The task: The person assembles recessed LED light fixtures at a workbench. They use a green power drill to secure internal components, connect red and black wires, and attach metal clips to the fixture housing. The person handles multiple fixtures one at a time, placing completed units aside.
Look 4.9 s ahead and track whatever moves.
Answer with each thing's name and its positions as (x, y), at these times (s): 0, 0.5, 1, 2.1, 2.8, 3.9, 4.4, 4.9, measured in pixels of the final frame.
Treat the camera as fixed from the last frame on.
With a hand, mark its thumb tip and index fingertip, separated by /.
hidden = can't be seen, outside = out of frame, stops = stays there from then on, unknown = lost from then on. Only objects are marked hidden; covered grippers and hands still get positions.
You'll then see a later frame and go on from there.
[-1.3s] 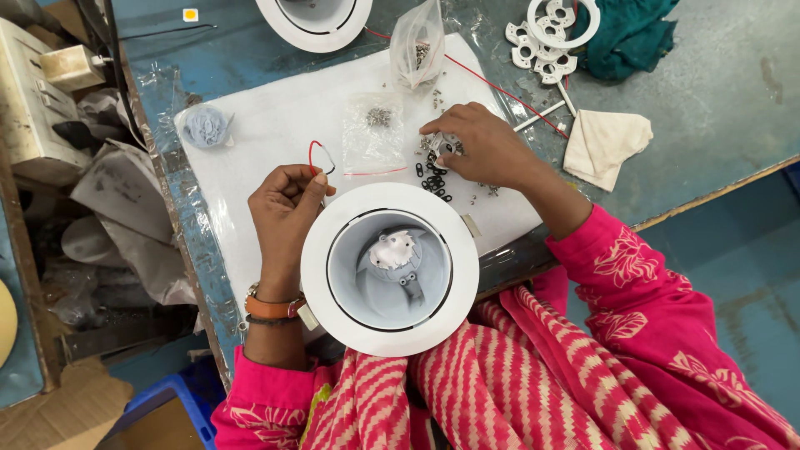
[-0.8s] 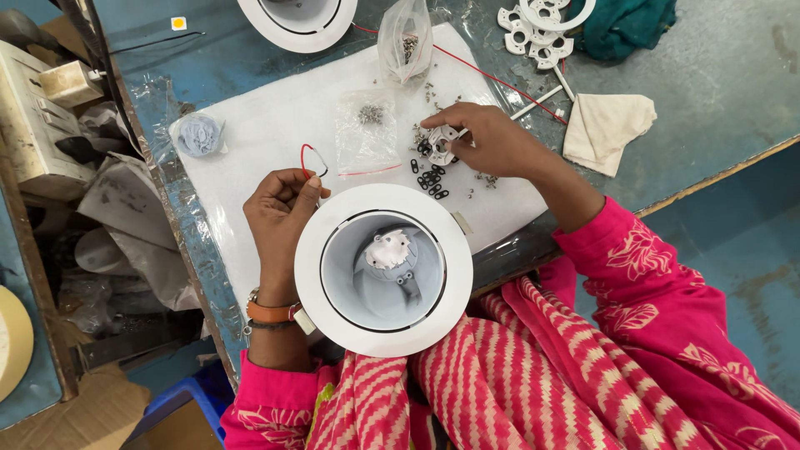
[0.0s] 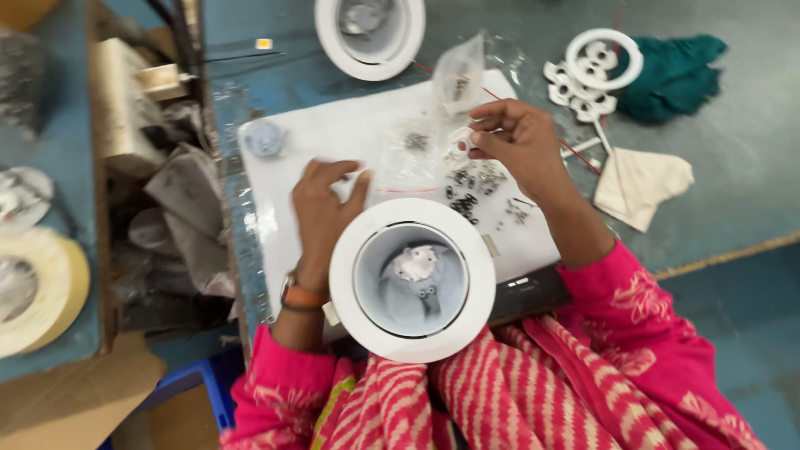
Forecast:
white plastic LED holder: (460, 146) (447, 150) (449, 170) (450, 171) (451, 174) (464, 142) (463, 148) (467, 134)
left hand: (374, 176)/(361, 164) (430, 164)/(424, 166) (434, 185)/(432, 193) (431, 179)/(440, 181) (435, 178)/(439, 166) (393, 156)/(398, 149) (339, 188)/(327, 170) (321, 178)/(313, 167)
right hand: (474, 138)/(470, 118) (464, 144)/(464, 124) (466, 158)/(463, 136) (462, 155)/(458, 135) (461, 160)/(455, 140) (483, 133)/(483, 115) (483, 143)/(481, 124) (476, 128)/(475, 112)

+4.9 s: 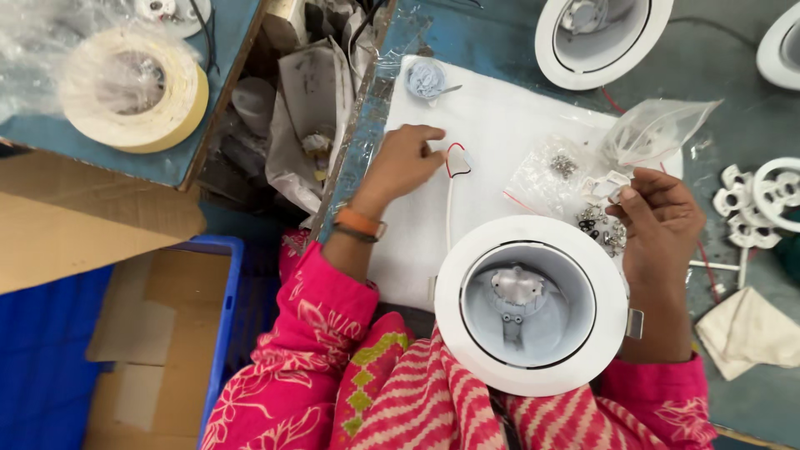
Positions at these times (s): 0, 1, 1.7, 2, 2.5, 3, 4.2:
white plastic LED holder: (609, 189) (485, 124) (480, 131) (471, 148) (472, 155) (476, 144) (479, 134)
LED chip with red and black wires: (458, 160) (465, 143) (464, 142) (469, 150) (473, 156) (476, 148) (479, 138)
left hand: (444, 148)/(441, 133) (460, 125)/(464, 128) (466, 118)/(459, 124) (467, 127)/(457, 137) (467, 133)/(457, 142) (464, 130)/(468, 140) (461, 132)/(468, 136)
right hand: (623, 189)/(632, 173) (501, 117)/(506, 90) (500, 125)/(502, 98) (494, 134)/(499, 107) (491, 143)/(495, 112) (496, 130)/(502, 103) (498, 140)/(485, 120)

